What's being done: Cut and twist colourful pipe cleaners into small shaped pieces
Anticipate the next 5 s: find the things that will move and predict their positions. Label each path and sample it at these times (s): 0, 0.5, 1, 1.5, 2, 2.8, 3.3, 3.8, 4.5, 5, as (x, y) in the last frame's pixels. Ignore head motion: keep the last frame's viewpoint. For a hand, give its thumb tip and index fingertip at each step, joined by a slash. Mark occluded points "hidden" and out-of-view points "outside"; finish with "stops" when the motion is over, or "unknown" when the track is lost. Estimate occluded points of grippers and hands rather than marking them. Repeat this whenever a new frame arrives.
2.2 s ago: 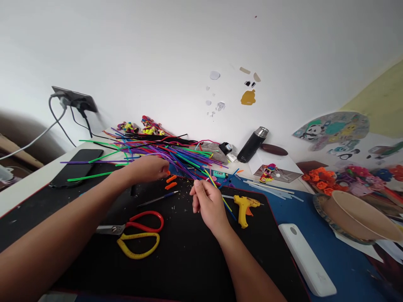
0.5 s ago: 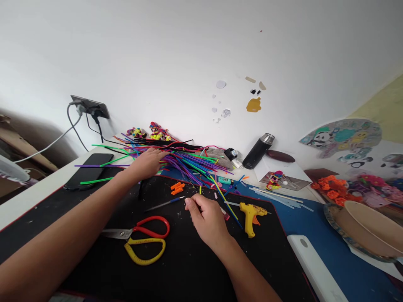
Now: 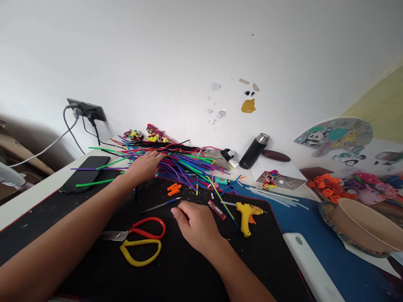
pile of colourful pipe cleaners: (170, 161) (173, 158) (176, 155) (177, 157) (183, 159) (182, 156) (181, 157) (189, 159) (182, 158) (182, 158)
long yellow pipe cleaner: hidden hidden hidden hidden hidden hidden hidden hidden (190, 140) (189, 115)
left hand: (158, 166)/(165, 156) (164, 159)/(169, 156) (169, 149)/(170, 147) (166, 149)/(170, 147) (181, 168)/(187, 153) (184, 148)/(179, 149) (178, 150)/(179, 147) (188, 153)/(187, 154) (191, 139)/(187, 139) (191, 111)/(187, 109)
right hand: (174, 208)/(181, 221) (168, 217)/(174, 224) (165, 223)/(171, 224) (164, 224)/(170, 224) (164, 225)/(170, 225) (164, 227)/(170, 227) stops

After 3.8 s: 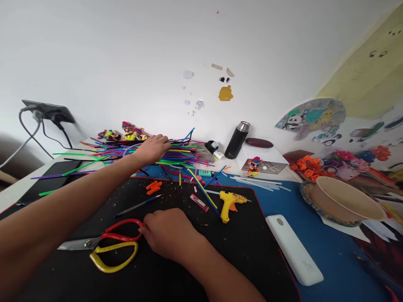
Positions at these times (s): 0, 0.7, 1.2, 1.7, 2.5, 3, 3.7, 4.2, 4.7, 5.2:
pile of colourful pipe cleaners: (169, 154) (156, 152) stops
long yellow pipe cleaner: hidden (169, 134) (163, 108) (165, 107) (159, 183) (150, 183) (150, 160) (149, 158) (141, 130) (151, 137)
long yellow pipe cleaner: hidden hidden hidden hidden hidden hidden hidden hidden (145, 134) (156, 137)
left hand: (168, 149)/(169, 150) (168, 133)/(165, 134) (160, 102)/(158, 101) (158, 104)/(157, 102) (165, 159)/(161, 161) (155, 164)/(152, 173) (150, 162)/(152, 163) (149, 159)/(149, 161) (148, 130)/(146, 136) (163, 131)/(158, 139)
right hand: (140, 230)/(149, 228) (137, 230)/(147, 228) (137, 228)/(147, 229) (143, 209)/(146, 213) (153, 192)/(150, 204) (148, 198)/(145, 212) (140, 214)/(141, 224) (139, 218)/(140, 225) (135, 230)/(141, 231) (134, 232)/(143, 232)

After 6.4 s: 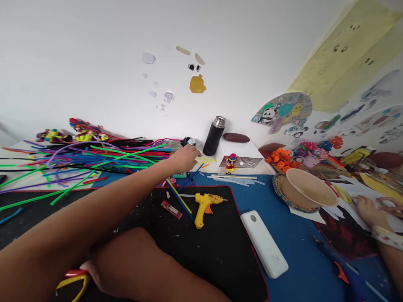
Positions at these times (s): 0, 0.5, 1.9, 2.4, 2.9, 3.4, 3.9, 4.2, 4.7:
pile of colourful pipe cleaners: (104, 157) (104, 157) (105, 158) (102, 159) (96, 158) (103, 160) (87, 159) stops
long yellow pipe cleaner: (200, 163) (184, 164) stops
long yellow pipe cleaner: (200, 166) (182, 167) hidden hidden hidden hidden hidden hidden hidden
small yellow pipe cleaner: hidden hidden hidden hidden hidden hidden (110, 140) (95, 130) (182, 157)
left hand: (195, 161)/(198, 157) (97, 129)/(106, 129) (102, 169)/(118, 168) (108, 179)/(120, 166) (107, 147)/(114, 151) (111, 151)/(119, 152) (104, 138)/(102, 141) (93, 128)/(86, 134) (176, 153)/(173, 156)
right hand: (85, 271)/(88, 269) (81, 271)/(97, 261) (93, 265)/(97, 260) (89, 271)/(96, 261) (86, 274)/(94, 262) (83, 279)/(95, 262) (83, 276)/(94, 261) (81, 276)/(94, 260) (79, 274)/(92, 259)

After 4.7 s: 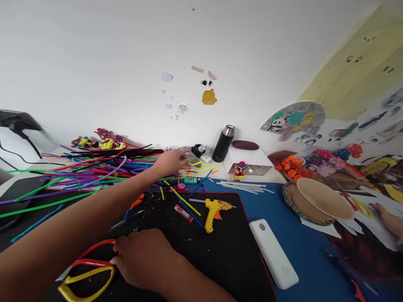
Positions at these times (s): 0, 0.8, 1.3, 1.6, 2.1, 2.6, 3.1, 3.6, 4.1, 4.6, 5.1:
pile of colourful pipe cleaners: (117, 166) (131, 169) (134, 165) (135, 164) (119, 166) stops
medium yellow pipe cleaner: (184, 200) (184, 200) (184, 200) (184, 200) (184, 200) (202, 163) hidden hidden hidden hidden hidden
left hand: (188, 160)/(185, 163) (127, 193)/(136, 165) (126, 169)/(136, 161) (136, 171)/(146, 152) (179, 190)/(180, 192) (195, 163)/(195, 165) (165, 184)/(168, 189) (164, 190)/(163, 194) (200, 164)/(197, 167) (202, 173)/(200, 170) (202, 173)/(203, 167)
right hand: (109, 264)/(118, 252) (111, 266)/(119, 252) (111, 262)/(118, 252) (111, 265)/(118, 253) (110, 265)/(119, 253) (111, 264)/(119, 253) (114, 264)/(119, 254) (110, 266)/(118, 254) (114, 262)/(120, 254) (118, 268)/(118, 268) (111, 272)/(116, 259)

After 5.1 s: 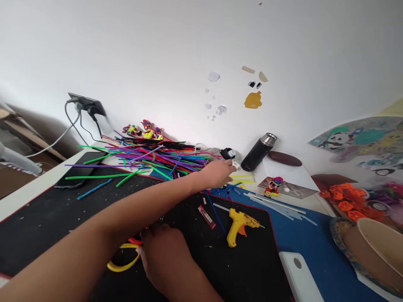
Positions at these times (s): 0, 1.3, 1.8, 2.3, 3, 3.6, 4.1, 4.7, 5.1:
pile of colourful pipe cleaners: (157, 157) (160, 159) (159, 158) (159, 158) (158, 157) (161, 150) (163, 155) stops
short yellow pipe cleaner piece: hidden hidden (147, 138) (232, 167) hidden hidden hidden hidden hidden
left hand: (230, 179)/(233, 173) (149, 164)/(152, 168) (152, 142)/(148, 143) (229, 171)/(231, 171) (160, 169)/(168, 154) (164, 143)/(170, 143) (158, 153)/(170, 144) (125, 152)/(127, 155) (128, 151)/(127, 154)
right hand: (137, 250)/(142, 239) (139, 248)/(144, 241) (138, 248)/(144, 241) (140, 246)/(144, 238) (142, 247)/(143, 239) (147, 243)/(142, 239) (147, 243)/(143, 239) (145, 245)/(143, 239) (144, 246)/(143, 240)

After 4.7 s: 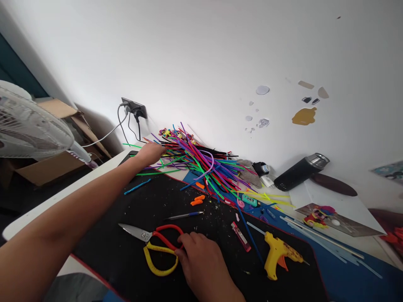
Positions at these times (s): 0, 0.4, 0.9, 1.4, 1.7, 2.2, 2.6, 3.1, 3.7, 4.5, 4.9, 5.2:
pile of colourful pipe cleaners: (195, 159) (195, 159) (195, 159) (195, 159) (195, 159) (195, 159) (195, 159) (195, 159) (203, 163) (205, 154) (205, 157) (206, 158)
bent yellow pipe cleaner: hidden hidden (168, 127) (184, 121) (208, 95) (201, 136) (220, 163) (278, 188) hidden hidden hidden hidden
long green pipe cleaner: hidden hidden hidden hidden (233, 141) (206, 246) (223, 289) stops
left hand: (162, 155)/(163, 157) (164, 154)/(163, 156) (170, 132)/(168, 133) (188, 123)/(186, 125) (210, 101)/(208, 100) (206, 137)/(197, 140) (226, 167)/(217, 168) (270, 185)/(268, 186) (208, 186)/(217, 165) (206, 149)/(209, 146) (212, 158)/(211, 150) (215, 158)/(215, 143)
right hand: (180, 252)/(178, 245) (180, 253)/(178, 246) (177, 253)/(179, 246) (175, 257)/(180, 250) (175, 257)/(181, 251) (169, 258)/(174, 252) (190, 230)/(188, 225) (185, 239)/(184, 238) (171, 254)/(177, 253) (174, 253)/(180, 251) (173, 255)/(180, 251) (173, 256)/(179, 250)

